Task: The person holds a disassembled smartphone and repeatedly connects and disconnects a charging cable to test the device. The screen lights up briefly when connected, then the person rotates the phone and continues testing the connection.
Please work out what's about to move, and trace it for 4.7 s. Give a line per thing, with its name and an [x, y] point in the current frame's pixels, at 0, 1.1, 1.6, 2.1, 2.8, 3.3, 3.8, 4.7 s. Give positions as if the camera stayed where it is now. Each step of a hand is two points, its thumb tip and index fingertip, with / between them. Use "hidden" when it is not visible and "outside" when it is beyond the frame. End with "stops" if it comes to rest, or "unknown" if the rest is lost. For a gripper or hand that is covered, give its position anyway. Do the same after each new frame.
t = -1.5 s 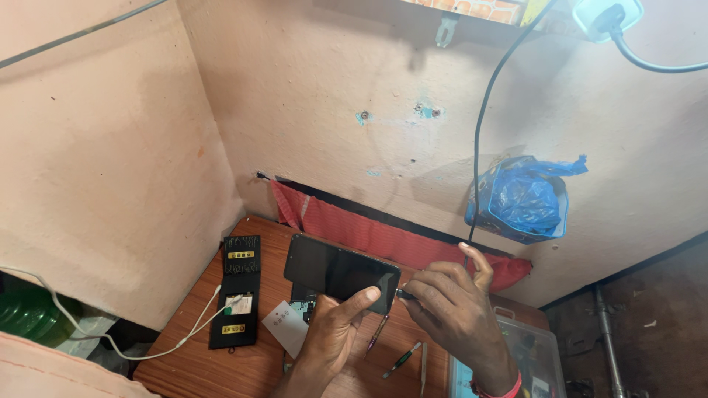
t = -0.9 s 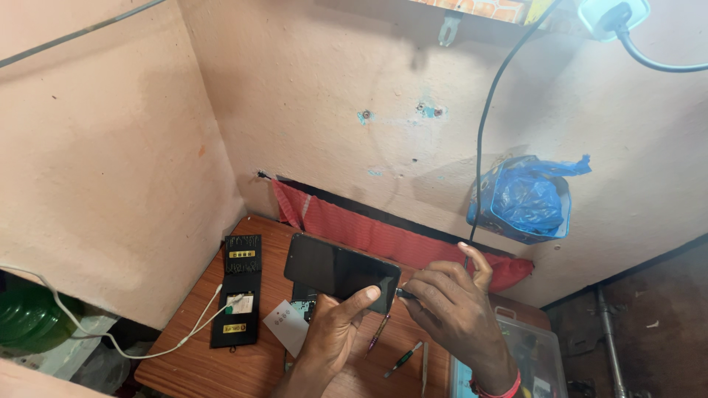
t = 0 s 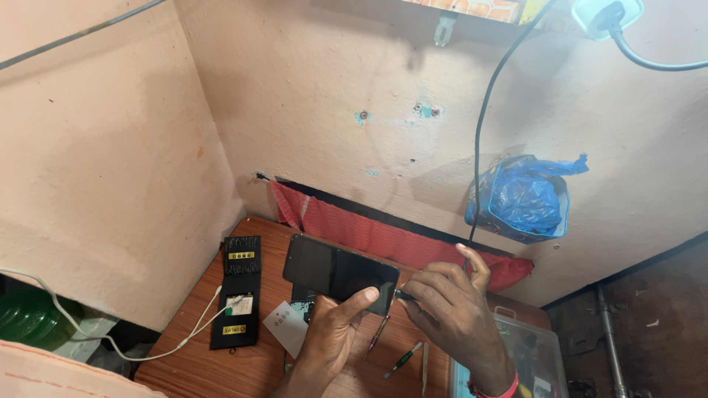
black smartphone: [340, 274] [338, 277] [342, 278] [291, 270] [179, 265] [127, 271] [149, 263] [214, 240]
black charging cable: [476, 166] [482, 169] [482, 169] [467, 151] [422, 118] stops
white multi-head charging cable: [116, 349] [116, 349] [116, 349] [116, 349] [116, 349] [116, 349] [10, 262] outside
left hand: [371, 297]/[367, 281] [371, 297]/[369, 278] [372, 301]/[369, 284] [323, 283]/[317, 272] [215, 275]/[213, 264] [166, 275]/[164, 265] [182, 270]/[183, 258] [241, 253]/[243, 240]
right hand: [400, 304]/[405, 294] [396, 304]/[400, 289] [398, 304]/[397, 293] [387, 281]/[386, 272] [274, 281]/[276, 270] [206, 288]/[213, 271] [210, 303]/[209, 301] [288, 280]/[282, 278]

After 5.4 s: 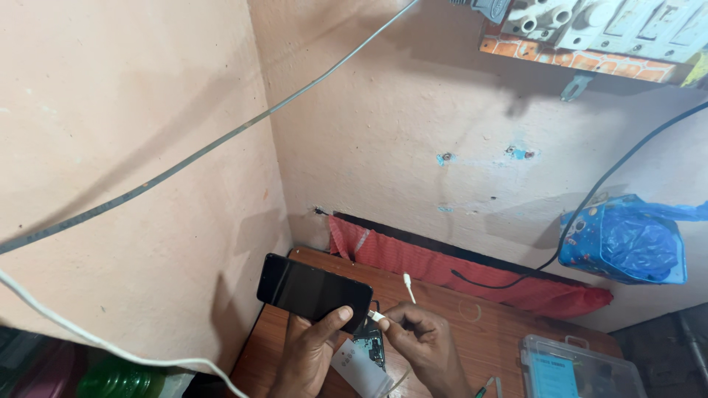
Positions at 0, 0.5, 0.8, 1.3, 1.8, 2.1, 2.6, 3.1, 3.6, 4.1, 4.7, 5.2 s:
black smartphone: [314, 293] [321, 298] [328, 294] [356, 300] [375, 318] [376, 324] [382, 327] stops
white multi-head charging cable: [160, 363] [168, 364] [166, 378] [220, 364] [224, 392] [250, 364] [248, 380] [259, 364] [254, 375] [257, 370] [254, 367] [253, 373]
left hand: [346, 313]/[341, 289] [354, 322]/[345, 295] [366, 319]/[357, 304] [394, 322]/[385, 298] [415, 341]/[402, 305] [415, 347]/[403, 319] [421, 351]/[403, 320] stops
right hand: [386, 325]/[380, 328] [392, 326]/[389, 333] [401, 324]/[395, 330] [398, 359]/[427, 280] [412, 363]/[435, 299] [413, 368]/[436, 305] [419, 376]/[440, 312] stops

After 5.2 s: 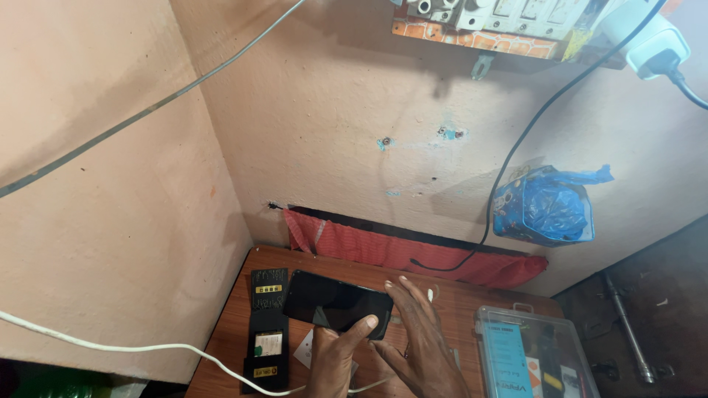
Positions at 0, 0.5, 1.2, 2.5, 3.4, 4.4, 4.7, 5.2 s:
white multi-head charging cable: [183, 346] [186, 342] [184, 341] [181, 342] [185, 340] [187, 331] stops
right hand: [374, 349]/[389, 283] [372, 347]/[389, 284] [373, 348]/[387, 283] [371, 349]/[386, 286] [374, 346]/[390, 283] [385, 328]/[386, 306] stops

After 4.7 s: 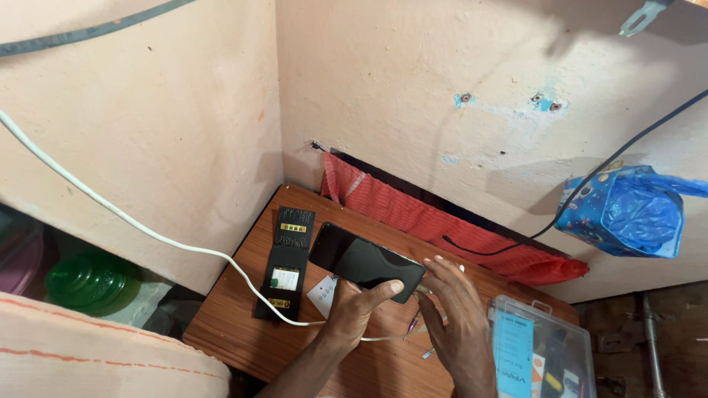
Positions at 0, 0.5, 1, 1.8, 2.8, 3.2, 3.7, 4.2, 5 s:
black smartphone: [366, 262] [366, 264] [371, 249] [384, 224] [387, 228] [388, 229] [358, 215] [321, 214] [396, 238]
white multi-head charging cable: [219, 254] [217, 255] [214, 255] [221, 249] [222, 249] [224, 245] [203, 206] [147, 206] [277, 304]
left hand: [397, 291]/[394, 269] [396, 293]/[392, 272] [401, 277]/[395, 251] [412, 250]/[406, 231] [414, 257]/[407, 241] [415, 259]/[406, 239] [389, 243]/[381, 222] [354, 237]/[347, 223] [422, 267]/[419, 246]
right hand: [418, 299]/[421, 278] [419, 298]/[421, 282] [424, 287]/[426, 269] [434, 258]/[437, 239] [435, 265]/[438, 252] [435, 266]/[440, 255] [380, 243]/[383, 238] [254, 247]/[253, 236] [451, 253]/[463, 252]

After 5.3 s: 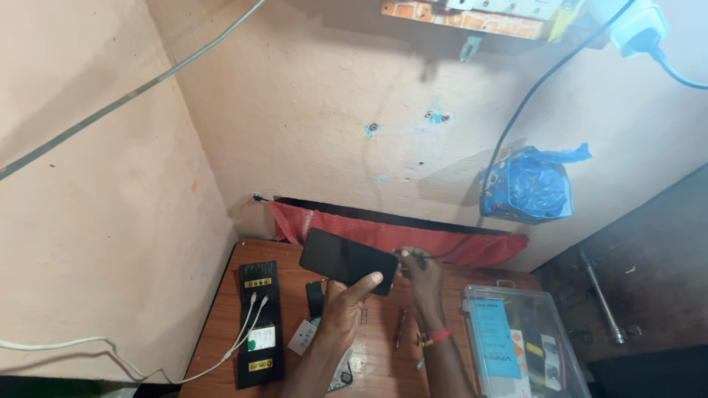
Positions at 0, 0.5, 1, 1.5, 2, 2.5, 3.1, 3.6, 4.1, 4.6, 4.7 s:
black smartphone: [348, 262] [376, 261] [390, 262] [394, 265] [398, 267] [394, 263] [377, 268] [356, 269] [346, 270] stops
black charging cable: [503, 135] [574, 194] [541, 195] [511, 201] [525, 205] [509, 196] [503, 190] stops
left hand: [379, 278]/[372, 267] [403, 276]/[401, 269] [416, 280]/[414, 268] [423, 282]/[420, 272] [428, 286]/[426, 277] [426, 282]/[421, 268] [412, 284]/[402, 272] [393, 282]/[383, 279] [380, 282]/[369, 267] [376, 284]/[360, 262] [375, 282]/[360, 262]
right hand: [405, 250]/[401, 248] [441, 286]/[437, 276] [452, 292]/[447, 283] [455, 295]/[451, 282] [462, 298]/[456, 286] [454, 289]/[450, 276] [444, 320]/[433, 319] [460, 303]/[451, 292] [442, 303]/[434, 290] [431, 303]/[424, 292] [429, 302]/[422, 293]

